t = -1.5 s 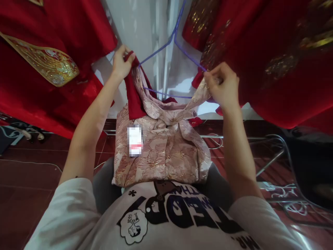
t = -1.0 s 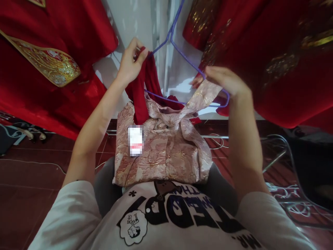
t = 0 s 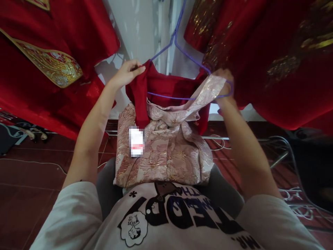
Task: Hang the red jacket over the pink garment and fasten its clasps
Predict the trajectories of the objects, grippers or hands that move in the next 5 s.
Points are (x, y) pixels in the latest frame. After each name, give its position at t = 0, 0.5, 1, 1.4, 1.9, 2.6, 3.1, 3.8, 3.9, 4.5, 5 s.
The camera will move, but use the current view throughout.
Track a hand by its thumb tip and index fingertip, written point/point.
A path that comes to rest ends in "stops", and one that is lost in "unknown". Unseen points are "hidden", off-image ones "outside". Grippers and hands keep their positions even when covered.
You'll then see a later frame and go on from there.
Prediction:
red jacket with clasps: (166, 87) (179, 84) (171, 88) (173, 81) (175, 83) (171, 84) (171, 83) (171, 82) (171, 83) (170, 84) (169, 80)
purple hanger: (176, 71) (176, 71) (174, 71) (174, 50) stops
left hand: (147, 67)/(141, 71) (147, 71)/(142, 74) (147, 71)/(141, 77) (131, 70)/(130, 74) (170, 91)/(170, 92) (163, 95)/(160, 92) (164, 94)/(164, 88) (168, 98)/(167, 96) (167, 100)/(166, 98) (165, 100)/(166, 102) (170, 100)/(170, 97)
right hand: (211, 80)/(210, 82) (253, 54)/(249, 46) (191, 64)/(192, 71) (225, 68)/(223, 73) (182, 79)/(177, 85) (173, 90)/(176, 87) (166, 94)/(168, 88) (166, 96)/(169, 89) (166, 97)/(169, 89) (165, 101)/(170, 87) (162, 96)/(167, 80)

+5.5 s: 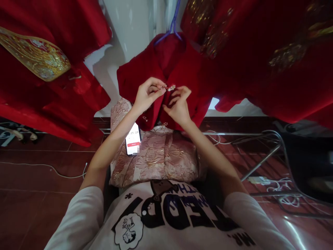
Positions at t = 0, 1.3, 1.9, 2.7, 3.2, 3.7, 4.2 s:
left hand: (168, 90)/(163, 86) (156, 101)/(157, 111) (153, 112)/(158, 107) (159, 114)/(159, 109) (153, 107)/(152, 106) (147, 110)/(148, 103) (147, 105)/(147, 101)
right hand: (161, 106)/(172, 85) (154, 113)/(161, 103) (153, 119)/(159, 110) (164, 120)/(166, 122) (159, 113)/(164, 109) (153, 119)/(152, 114) (148, 119)/(147, 107)

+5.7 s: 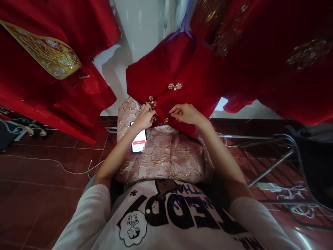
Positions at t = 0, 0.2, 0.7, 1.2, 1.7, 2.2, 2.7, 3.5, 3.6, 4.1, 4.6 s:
left hand: (151, 119)/(156, 117) (153, 118)/(156, 121) (153, 121)/(155, 121) (154, 123)/(154, 122) (151, 120)/(154, 121) (151, 119)/(154, 118) (156, 123)/(157, 117) (160, 121)/(159, 115) (163, 118)/(158, 106) (151, 98)/(154, 103) (168, 91)/(168, 95)
right hand: (171, 115)/(168, 115) (167, 123)/(166, 119) (166, 121)/(166, 121) (162, 124)/(156, 121) (158, 128)/(154, 122) (156, 130)/(154, 120) (172, 115)/(167, 111) (183, 107)/(178, 102) (183, 107)/(178, 102) (182, 109)/(178, 104) (181, 110)/(176, 105)

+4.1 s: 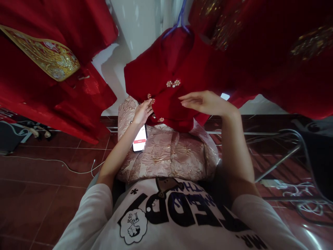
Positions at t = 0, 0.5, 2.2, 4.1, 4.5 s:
red jacket with clasps: (172, 81) (172, 81) (178, 65) (133, 111) (133, 111)
pink brocade garment: (166, 150) (166, 150) (166, 150) (167, 138) (167, 140)
left hand: (150, 97)/(153, 101) (167, 89)/(167, 93) (153, 69)/(147, 71) (135, 78)/(130, 91) (140, 86)/(140, 86)
right hand: (181, 106)/(177, 101) (181, 108)/(176, 103) (201, 72)/(215, 64) (232, 83)/(234, 73) (218, 100)/(215, 95)

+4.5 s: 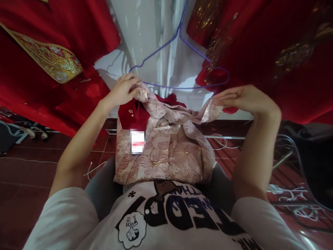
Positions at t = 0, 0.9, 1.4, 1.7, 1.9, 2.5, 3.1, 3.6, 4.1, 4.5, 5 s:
red jacket with clasps: (134, 113) (134, 113) (134, 113) (134, 113) (134, 113) (134, 113) (134, 113) (135, 113) (132, 97) (150, 81) (155, 82)
left hand: (140, 90)/(141, 90) (158, 99)/(161, 101) (159, 100)/(162, 102) (160, 97)/(162, 99) (154, 89)/(151, 89) (125, 82)/(124, 84) (140, 64)/(136, 66) (135, 101)/(134, 96) (131, 64)/(129, 65) (154, 47)/(147, 51) (150, 59)/(139, 68)
right hand: (214, 105)/(211, 100) (243, 85)/(242, 86) (229, 69)/(228, 62) (214, 66)/(212, 59) (213, 66)/(212, 62) (216, 64)/(218, 58) (213, 67)/(214, 61) (213, 66)/(216, 60) (212, 70)/(215, 61) (212, 50)/(202, 77) (183, 94)/(186, 86)

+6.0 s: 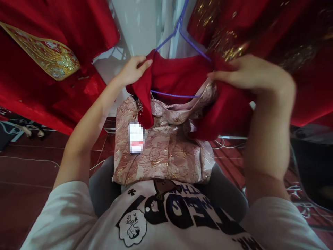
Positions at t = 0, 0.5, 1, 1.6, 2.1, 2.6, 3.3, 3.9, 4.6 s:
red jacket with clasps: (180, 78) (171, 82) (175, 76) (174, 84) stops
purple hanger: (178, 64) (179, 38) stops
left hand: (153, 62)/(140, 70) (156, 76)/(148, 72) unknown
right hand: (207, 79)/(221, 86) (180, 74)/(185, 79) (193, 81)/(202, 86) (166, 84)/(170, 75) (169, 86)/(172, 80) (171, 88)/(175, 78) (169, 93)/(175, 72) (199, 102)/(203, 81) (156, 99)/(156, 85)

